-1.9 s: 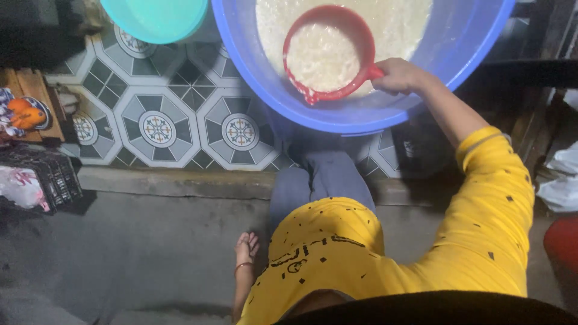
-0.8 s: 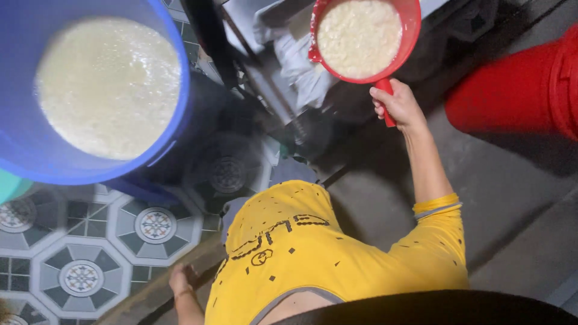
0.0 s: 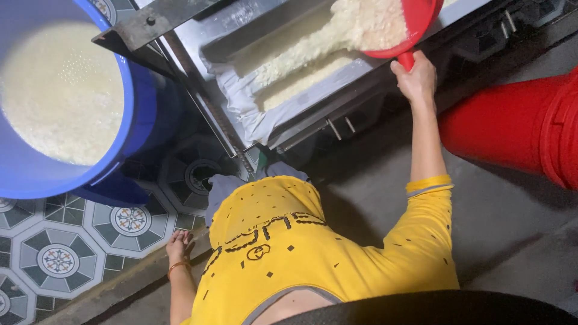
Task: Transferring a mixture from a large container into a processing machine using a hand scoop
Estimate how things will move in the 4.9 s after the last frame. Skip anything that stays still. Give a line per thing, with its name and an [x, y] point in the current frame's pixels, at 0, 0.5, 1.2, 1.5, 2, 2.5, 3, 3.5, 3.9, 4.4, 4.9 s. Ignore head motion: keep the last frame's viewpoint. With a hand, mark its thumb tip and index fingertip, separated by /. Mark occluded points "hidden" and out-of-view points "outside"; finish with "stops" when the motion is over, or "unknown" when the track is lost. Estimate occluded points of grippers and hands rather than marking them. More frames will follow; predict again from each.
red plastic hand scoop: [395, 18] [421, 6] [290, 37] outside [42, 95] [52, 119] [49, 118] [188, 103] [388, 25] outside outside
left hand: [180, 234]/[179, 230] [187, 230]/[185, 228] [51, 196]/[17, 201] [44, 167]/[11, 166] [20, 178]/outside [25, 175]/outside [34, 178]/outside [52, 196]/[20, 207] [175, 211]/[164, 220] [211, 210]/[211, 208] [227, 203]/[227, 202]
right hand: [394, 63]/[407, 67] [420, 55]/[434, 45] [290, 28]/[290, 37] [47, 110]/[52, 104] [75, 136]/[76, 121] [80, 143]/[90, 140] [100, 146]/[100, 145] [226, 169]/[229, 171] [380, 106]/[382, 103] [462, 43]/[466, 40] [487, 21]/[492, 18]

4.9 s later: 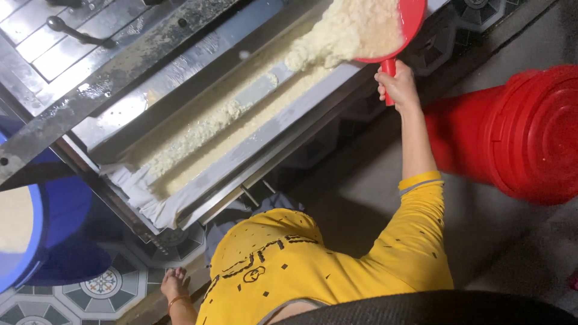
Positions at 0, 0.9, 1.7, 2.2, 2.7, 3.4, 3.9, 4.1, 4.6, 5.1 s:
red plastic hand scoop: [379, 20] [340, 37] [236, 92] [212, 108] outside [26, 138] [38, 139] [22, 147] outside [8, 245]
round blue plastic lid: [74, 262] [74, 262] [74, 262] [74, 262] [74, 262] hidden hidden hidden outside outside
left hand: [171, 270]/[172, 268] [187, 268]/[185, 268] [184, 289]/[183, 288] [135, 299]/[137, 294] [90, 313]/[90, 311] [18, 274]/outside outside outside outside outside
right hand: [376, 75]/[381, 71] [346, 83]/[346, 87] [269, 135]/[279, 129] [238, 166]/[244, 176] outside [60, 146]/[55, 132] [59, 173]/[67, 168] [50, 179]/[56, 175] [0, 207]/[5, 202] [57, 298]/[63, 293]

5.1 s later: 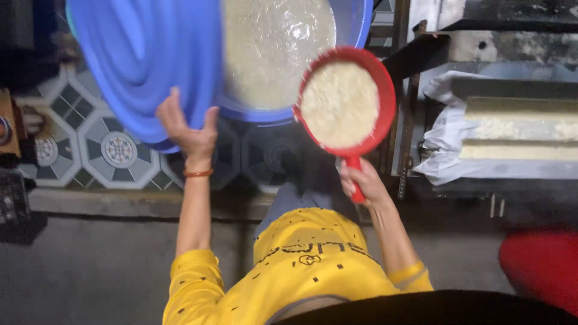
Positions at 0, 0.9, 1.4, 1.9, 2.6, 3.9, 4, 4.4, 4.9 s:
red plastic hand scoop: [345, 101] [554, 179] outside outside outside outside outside outside outside
round blue plastic lid: [146, 54] [339, 56] [473, 99] stops
left hand: [219, 108]/[176, 89] [330, 105]/[324, 75] [278, 181]/[267, 184] [352, 225]/[348, 231] [386, 234]/[382, 232] [416, 231]/[403, 228] [409, 232]/[397, 230] [399, 241]/[388, 238] [360, 238]/[351, 235]
right hand: [339, 171]/[342, 170] [504, 234]/[508, 233] [563, 218]/[562, 215] outside outside outside outside outside outside

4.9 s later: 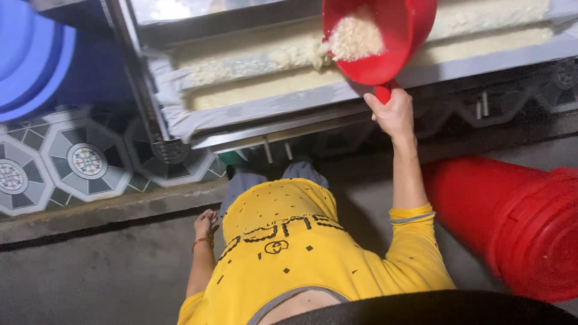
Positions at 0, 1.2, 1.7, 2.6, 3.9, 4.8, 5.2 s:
red plastic hand scoop: [377, 34] [314, 81] [213, 112] [45, 14] [77, 160] [190, 193] [246, 173]
round blue plastic lid: [20, 50] outside outside outside outside [9, 118] [41, 96]
left hand: [212, 210]/[209, 209] [65, 104]/[24, 73] [60, 108]/[37, 76] outside outside [99, 144]/[82, 131] [87, 143]/[84, 127]
right hand: [369, 96]/[376, 103] [278, 137]/[283, 142] [177, 162]/[183, 159] [80, 25]/[79, 14] [102, 167]/[102, 170] [172, 223]/[173, 225] [225, 209]/[228, 207]

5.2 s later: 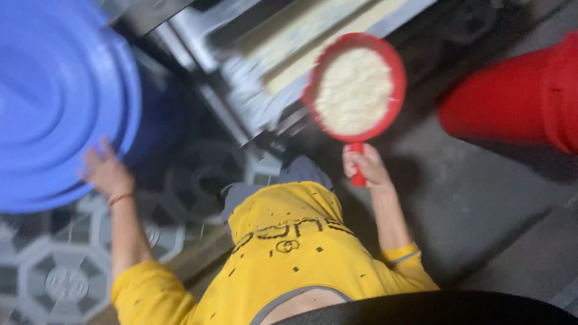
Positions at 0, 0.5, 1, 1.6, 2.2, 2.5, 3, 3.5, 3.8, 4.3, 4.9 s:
red plastic hand scoop: [356, 87] [348, 42] [334, 26] outside outside outside outside outside outside [326, 6] outside
round blue plastic lid: [32, 95] [77, 88] stops
left hand: [118, 163]/[106, 137] [204, 132]/[183, 116] [206, 170]/[198, 165] [235, 209]/[229, 209] [244, 204]/[237, 205] [246, 200]/[238, 202] [262, 210]/[257, 214] unknown
right hand: [345, 155]/[346, 152] [354, 114]/[363, 120] [350, 93]/[353, 94] [375, 63]/[377, 63] [422, 25]/[424, 25] [441, 16]/[443, 15] [401, 49]/[405, 49] [359, 64]/[364, 68] [363, 62]/[366, 61] [344, 67]/[349, 67] [385, 49]/[394, 40]

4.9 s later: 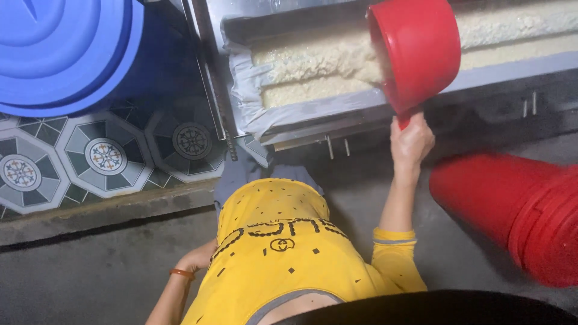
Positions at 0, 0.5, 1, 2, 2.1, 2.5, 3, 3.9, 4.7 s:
red plastic hand scoop: [414, 50] [343, 64] [367, 93] outside outside [126, 31] [160, 56] [73, 65] [206, 122]
round blue plastic lid: [41, 27] [41, 27] [17, 30] outside outside outside outside outside outside
left hand: [233, 257]/[237, 251] [144, 223]/[147, 225] [96, 119]/[66, 86] outside outside outside outside outside [92, 72]/[59, 46]
right hand: [398, 118]/[409, 114] [350, 120]/[367, 117] [340, 151]/[350, 157] outside outside [147, 11]/[155, 9] [174, 31]/[181, 37] [114, 50]/[123, 48] [194, 187]/[199, 196]

